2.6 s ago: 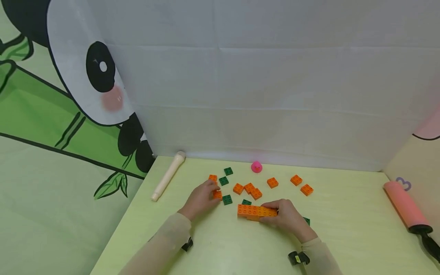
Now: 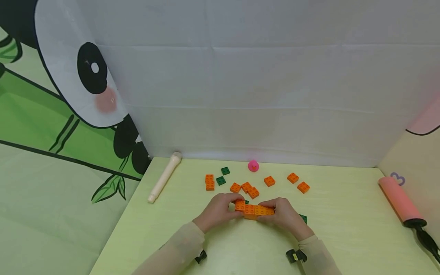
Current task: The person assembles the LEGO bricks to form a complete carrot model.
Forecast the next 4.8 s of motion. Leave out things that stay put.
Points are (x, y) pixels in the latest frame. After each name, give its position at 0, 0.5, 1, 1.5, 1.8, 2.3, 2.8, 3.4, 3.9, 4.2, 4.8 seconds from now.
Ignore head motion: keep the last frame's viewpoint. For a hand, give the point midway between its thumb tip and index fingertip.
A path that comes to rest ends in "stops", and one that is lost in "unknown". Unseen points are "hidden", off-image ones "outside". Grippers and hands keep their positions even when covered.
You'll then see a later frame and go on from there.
right hand: (251, 211) (251, 211) (251, 211) (251, 211) (250, 211) (250, 211) (250, 212) (275, 188) (292, 182) (293, 186) (290, 187)

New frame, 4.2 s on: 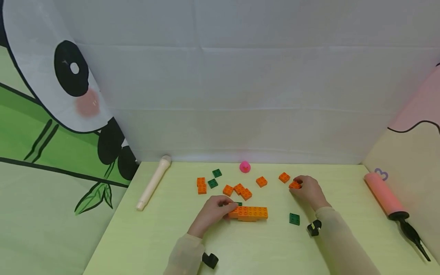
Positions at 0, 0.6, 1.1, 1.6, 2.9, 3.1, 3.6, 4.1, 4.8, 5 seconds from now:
orange square LEGO brick: (294, 186) (292, 186) (275, 196) (265, 207) (262, 207) (262, 211) stops
right hand: (285, 185) (283, 186) (265, 197) (254, 208) (250, 206) stops

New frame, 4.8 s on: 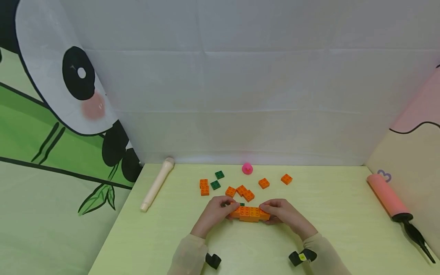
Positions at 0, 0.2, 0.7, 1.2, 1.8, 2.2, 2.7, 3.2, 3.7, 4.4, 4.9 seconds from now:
orange square LEGO brick: (286, 179) (286, 179) (286, 179) (286, 178) (287, 178) (287, 178) (277, 183) (254, 200) (248, 207) stops
right hand: (253, 206) (254, 206) (254, 205) (272, 182) (280, 179) (280, 179) (268, 184) (245, 201) (241, 208) stops

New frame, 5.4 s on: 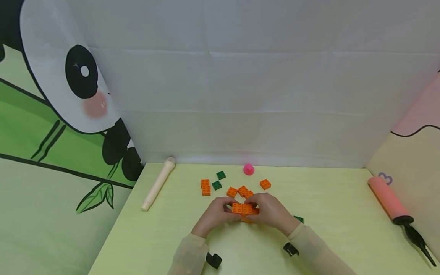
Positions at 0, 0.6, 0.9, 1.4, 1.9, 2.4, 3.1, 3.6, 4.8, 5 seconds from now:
orange square LEGO brick: (265, 184) (265, 184) (265, 184) (265, 184) (265, 183) (270, 186) (263, 194) (260, 204) stops
right hand: (238, 212) (237, 208) (245, 196) (257, 183) (259, 183) (261, 187) (254, 196) (250, 207) stops

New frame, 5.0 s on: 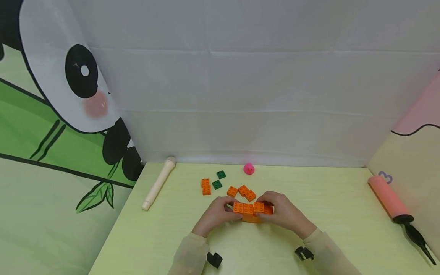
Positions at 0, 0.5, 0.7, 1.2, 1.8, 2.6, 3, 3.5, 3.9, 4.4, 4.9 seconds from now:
right hand: (249, 209) (249, 209) (248, 209) (248, 210) (249, 211) (249, 212) (247, 210) (247, 192) (244, 196) (247, 197) (250, 196)

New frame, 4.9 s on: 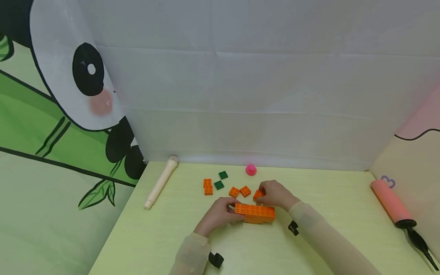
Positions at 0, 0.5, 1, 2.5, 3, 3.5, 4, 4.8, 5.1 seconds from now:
orange square LEGO brick: (258, 196) (258, 195) (250, 198) (245, 206) (245, 208) (245, 207) stops
right hand: (252, 197) (250, 196) (242, 199) (238, 208) (237, 209) (237, 209) (236, 201) (240, 190) (239, 193)

